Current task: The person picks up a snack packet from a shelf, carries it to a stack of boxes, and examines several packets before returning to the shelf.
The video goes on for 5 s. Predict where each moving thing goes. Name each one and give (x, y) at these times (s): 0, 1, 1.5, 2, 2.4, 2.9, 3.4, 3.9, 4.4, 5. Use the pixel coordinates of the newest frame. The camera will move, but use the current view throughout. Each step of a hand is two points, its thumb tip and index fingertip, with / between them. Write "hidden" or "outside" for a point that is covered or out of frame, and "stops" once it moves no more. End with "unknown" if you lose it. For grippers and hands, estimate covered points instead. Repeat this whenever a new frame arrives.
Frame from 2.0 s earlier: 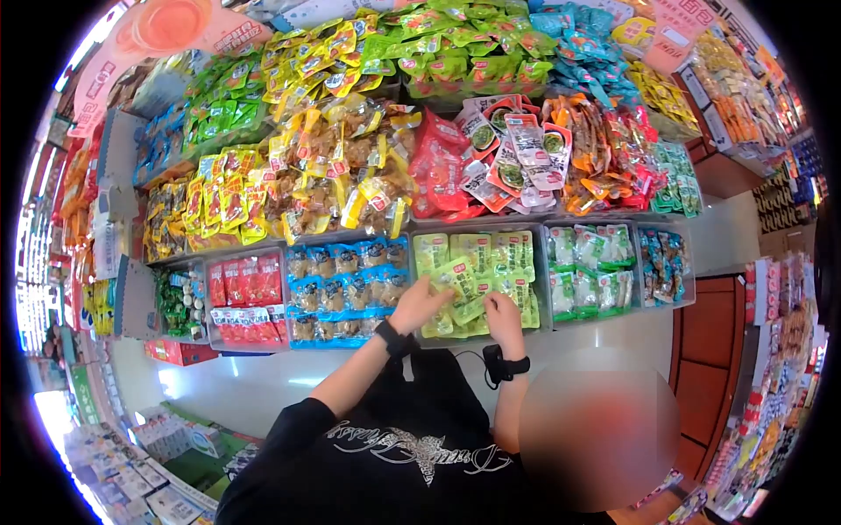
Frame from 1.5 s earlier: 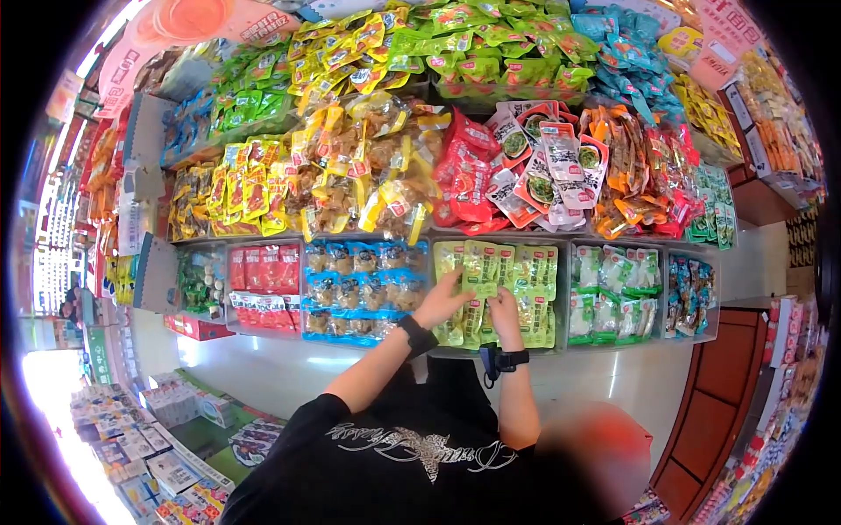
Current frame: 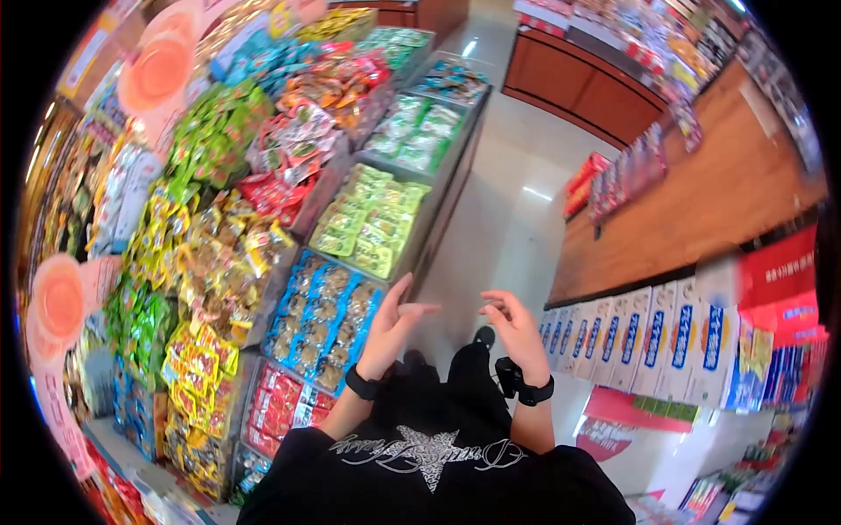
light green snack packet: hidden (745, 357) (745, 357) (745, 357) (739, 373) (732, 389) (718, 414) (715, 404) (704, 370) (622, 286)
left hand: (421, 311)/(416, 280) (689, 380)/(703, 358) (723, 366)/(742, 343) (733, 361)/(739, 350) (727, 377)/(739, 367) (711, 397)/(731, 386) (692, 428)/(716, 415) (684, 420)/(716, 391) (671, 396)/(701, 359) (596, 336)/(617, 277)
right hand: (489, 309)/(487, 294) (712, 417)/(722, 404) (716, 406)/(736, 388) (720, 384)/(741, 372) (719, 395)/(734, 381) (725, 414)/(734, 406) (709, 431)/(726, 417) (701, 430)/(725, 407) (696, 404)/(715, 371) (622, 323)/(634, 261)

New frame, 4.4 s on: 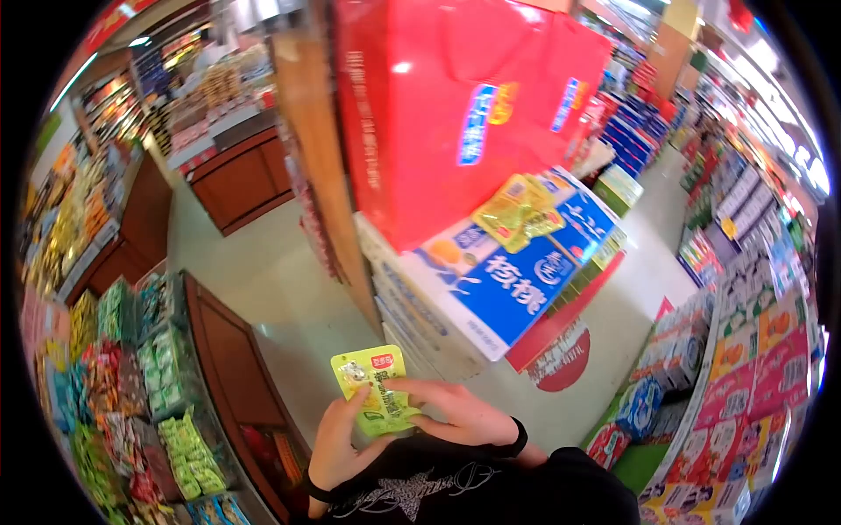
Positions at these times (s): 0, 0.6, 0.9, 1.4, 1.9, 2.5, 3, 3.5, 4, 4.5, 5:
light green snack packet: (374, 391) (203, 436) (156, 465) (144, 466) (137, 441) (171, 448) (169, 448) (169, 448) hidden hidden hidden
left hand: (386, 434)/(360, 384) (241, 470)/(200, 430) (190, 488)/(149, 459) (160, 473)/(141, 464) (147, 443)/(142, 444) (179, 444)/(177, 451) (169, 443)/(170, 448) (153, 440)/(154, 441) (181, 448)/(182, 439) (223, 412)/(231, 401) (360, 389)/(372, 374)
right hand: (416, 420)/(386, 379) (231, 455)/(191, 414) (185, 481)/(144, 439) (162, 473)/(135, 446) (144, 434)/(140, 437) (179, 443)/(181, 443) (161, 424)/(166, 428) (147, 413)/(150, 415) (182, 403)/(182, 400) (238, 370)/(239, 358) (407, 417)/(391, 381)

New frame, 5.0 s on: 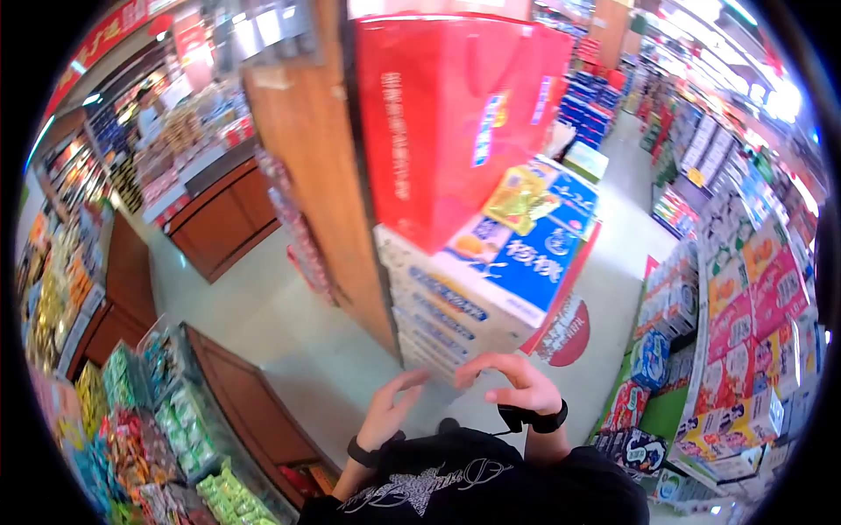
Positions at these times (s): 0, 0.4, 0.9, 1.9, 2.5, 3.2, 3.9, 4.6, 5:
light green snack packet: (513, 196) (513, 196) (513, 196) (509, 212) (523, 251) (526, 268) (520, 264) (524, 298) (560, 313)
light green snack packet: (537, 207) (537, 207) (537, 207) (527, 236) (524, 280) (515, 293) (522, 293) (519, 275) (519, 275)
orange-yellow snack packet: hidden (539, 178) (539, 178) (527, 199) (494, 235) (495, 243) stops
left hand: (418, 389)/(424, 373) (485, 341)/(495, 316) (521, 241)/(513, 227) (510, 241)/(503, 225) (501, 314)/(502, 262) (489, 311)/(504, 265) (492, 288)/(502, 248) (505, 318)/(520, 288) (540, 338)/(547, 333)
right hand: (484, 394)/(461, 365) (587, 325)/(581, 309) (576, 207)/(564, 196) (533, 209)/(521, 203) (543, 252)/(527, 239) (547, 282)/(557, 235) (547, 304)/(546, 263) (580, 339)/(579, 279) (561, 373)/(550, 339)

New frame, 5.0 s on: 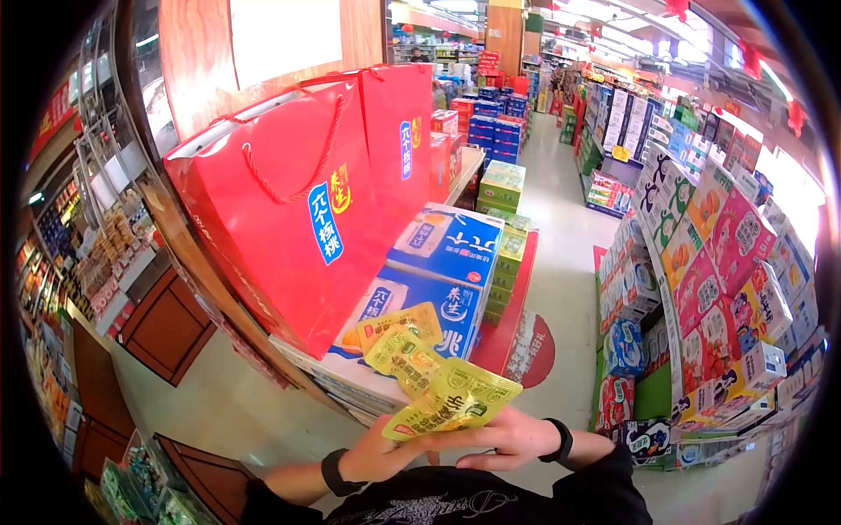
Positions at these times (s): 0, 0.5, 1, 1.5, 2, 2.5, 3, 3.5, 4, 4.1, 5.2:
light green snack packet: (452, 400) (480, 402) (446, 449) (410, 476) outside outside outside outside outside stops
left hand: (432, 434)/(445, 422) (443, 454)/(442, 437) (451, 473)/(450, 452) (411, 495)/(404, 474) outside unknown
right hand: (462, 465)/(430, 444) (486, 450)/(475, 444) (477, 482)/(472, 478) (438, 506)/(438, 498) outside outside unknown

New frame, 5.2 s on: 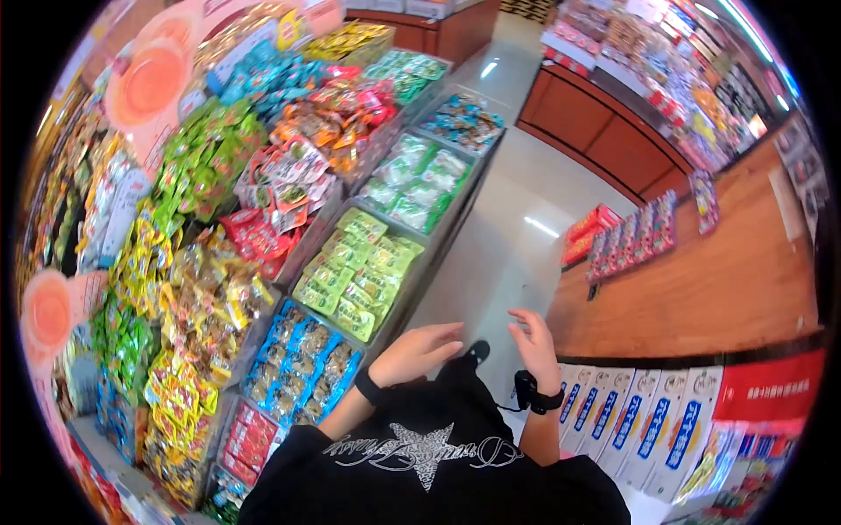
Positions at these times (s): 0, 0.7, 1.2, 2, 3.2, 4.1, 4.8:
light green snack packet: (698, 479) (698, 479) (698, 479) (699, 481) (694, 482) (699, 485) (676, 479)
left hand: (457, 346)/(460, 326) (625, 457)/(634, 446) (673, 495)/(689, 487) (679, 485)/(706, 462) (673, 484)/(699, 465) (686, 474)/(699, 463) (666, 465)/(659, 467)
right hand: (513, 327)/(514, 313) (648, 484)/(660, 473) (667, 511)/(690, 504) (679, 489)/(705, 486) (681, 500)/(698, 490) (673, 516)/(687, 503) (646, 522)/(666, 501)

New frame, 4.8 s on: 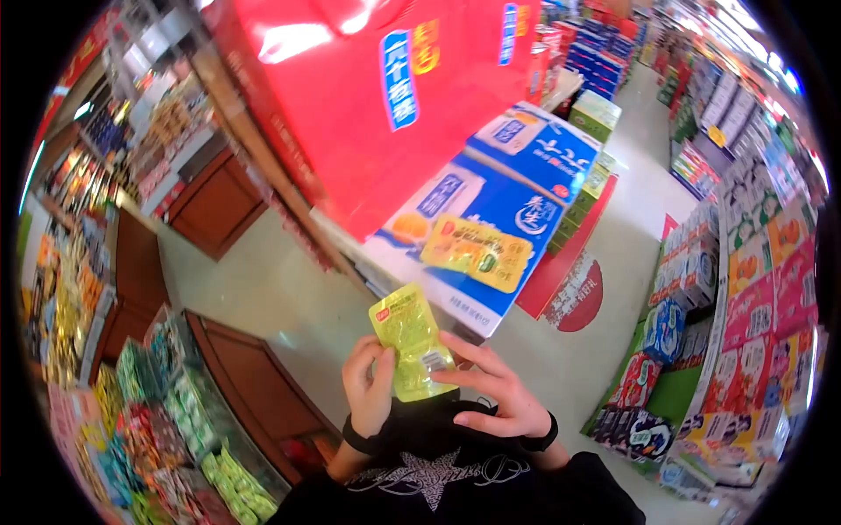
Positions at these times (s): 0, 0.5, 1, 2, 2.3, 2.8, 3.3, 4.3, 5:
light green snack packet: (413, 343) (373, 348) (239, 398) (179, 501) (181, 499) (199, 466) (216, 461) (215, 478) (215, 478)
left hand: (389, 350)/(391, 359) (369, 371)/(365, 366) (241, 413)/(233, 407) (186, 506)/(185, 504) (187, 502)/(185, 509) (205, 472)/(206, 478) (222, 462)/(226, 468) (220, 475)/(220, 470) (230, 410)/(224, 395)
right hand: (458, 420)/(437, 377) (421, 415)/(394, 372) (282, 424)/(258, 399) (191, 491)/(183, 484) (190, 484)/(186, 481) (201, 455)/(201, 453) (215, 454)/(216, 449) (218, 445)/(215, 435) (242, 387)/(237, 369)

